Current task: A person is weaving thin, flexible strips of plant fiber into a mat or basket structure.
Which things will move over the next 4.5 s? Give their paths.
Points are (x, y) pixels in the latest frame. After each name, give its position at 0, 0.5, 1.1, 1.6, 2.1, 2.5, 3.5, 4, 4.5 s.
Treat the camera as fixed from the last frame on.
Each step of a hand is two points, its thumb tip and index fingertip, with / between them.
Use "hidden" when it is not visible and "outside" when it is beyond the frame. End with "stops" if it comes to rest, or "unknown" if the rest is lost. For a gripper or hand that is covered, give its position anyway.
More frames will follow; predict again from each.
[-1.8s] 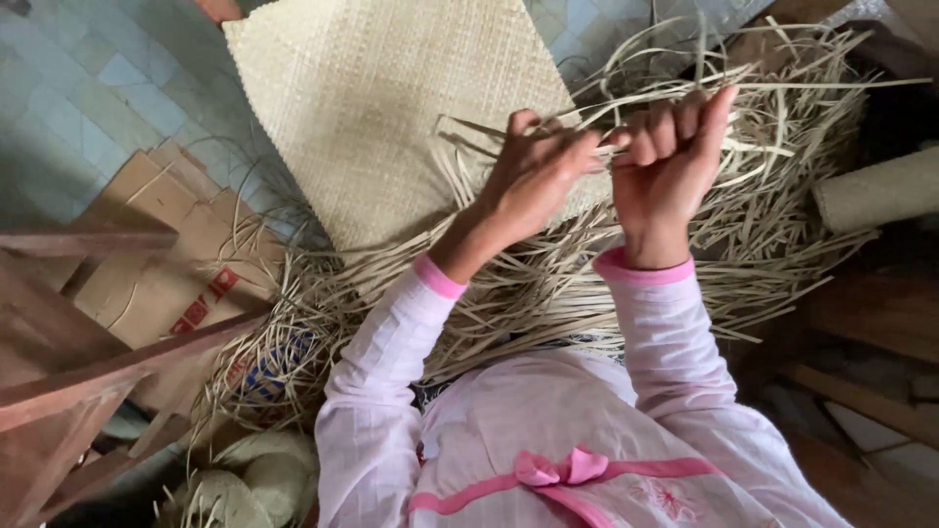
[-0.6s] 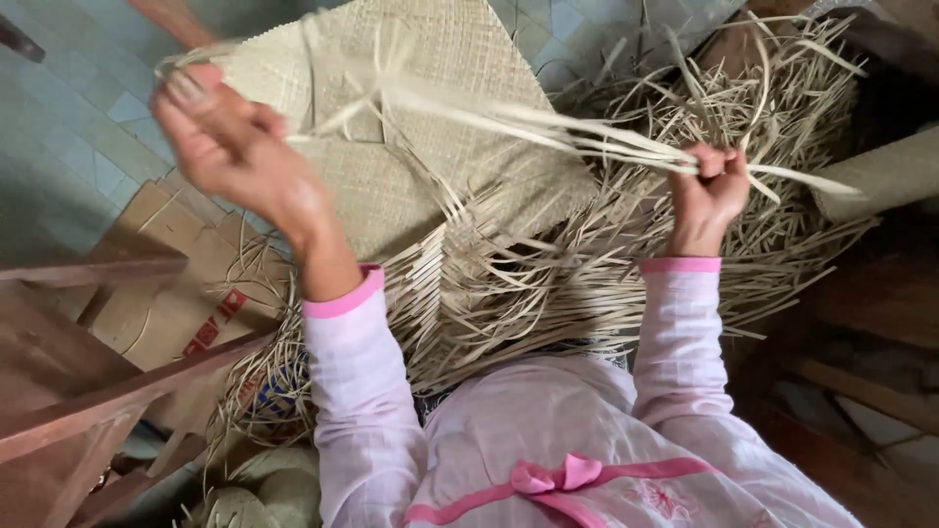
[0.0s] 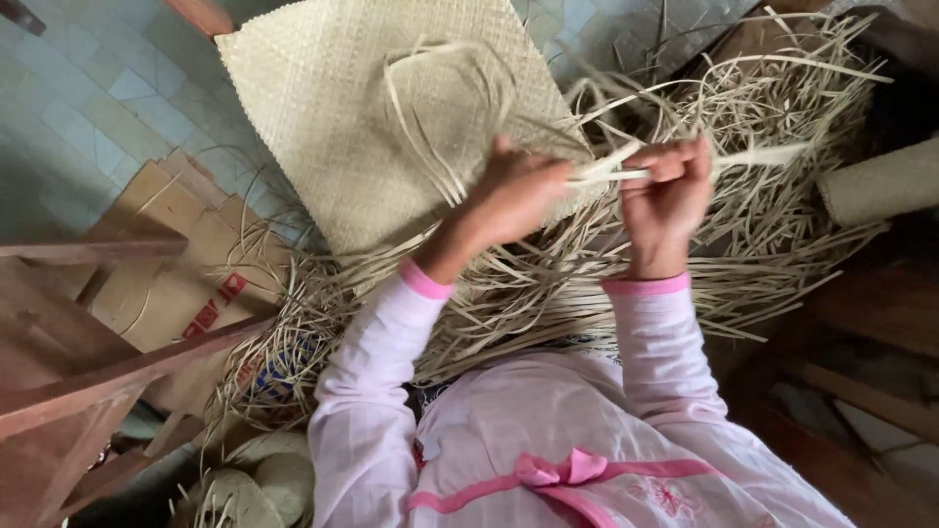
bunch of pale fiber strips: (599, 170) (301, 35) (403, 92) stops
long pale fiber strip: hidden hidden hidden hidden (536, 163) (536, 163) (515, 191) (660, 141) (733, 143)
left hand: (557, 196)/(566, 177) (317, 51)/(298, 6) (435, 159)/(419, 158) (464, 196)/(455, 188) (477, 196)/(469, 193) (476, 192)/(470, 191) (484, 216)/(485, 215) (487, 226)/(487, 222) (498, 229)/(497, 222)
right hand: (720, 136)/(702, 160) (733, 178)/(704, 167) (538, 192)/(536, 184) (480, 231)/(475, 217) (490, 217)/(479, 203) (490, 218)/(482, 209) (493, 219)/(494, 215) (672, 128)/(655, 144) unknown

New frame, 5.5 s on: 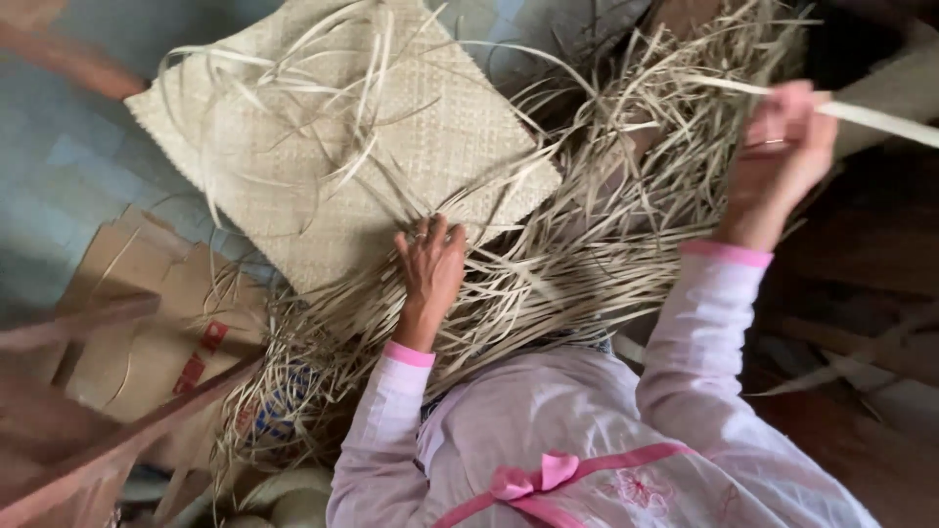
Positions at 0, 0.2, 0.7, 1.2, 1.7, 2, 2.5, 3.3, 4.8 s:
long pale fiber strip: (785, 95) (728, 93) (613, 98) (521, 150) (542, 136) stops
left hand: (459, 246)/(460, 225) (466, 243)/(468, 223) (450, 244)/(452, 234) (447, 244)/(451, 230) (453, 245)/(452, 230) (458, 250)/(452, 235) (460, 254)/(455, 231) (421, 251)/(427, 218) (424, 215)/(423, 219)
right hand: (837, 101)/(845, 96) (739, 109)/(742, 89) (583, 103)/(578, 101) (532, 164)/(525, 161) (443, 176)/(446, 173) (416, 168)/(419, 166) (406, 164)/(397, 136) (442, 242)/(441, 236) (447, 241)/(446, 236)

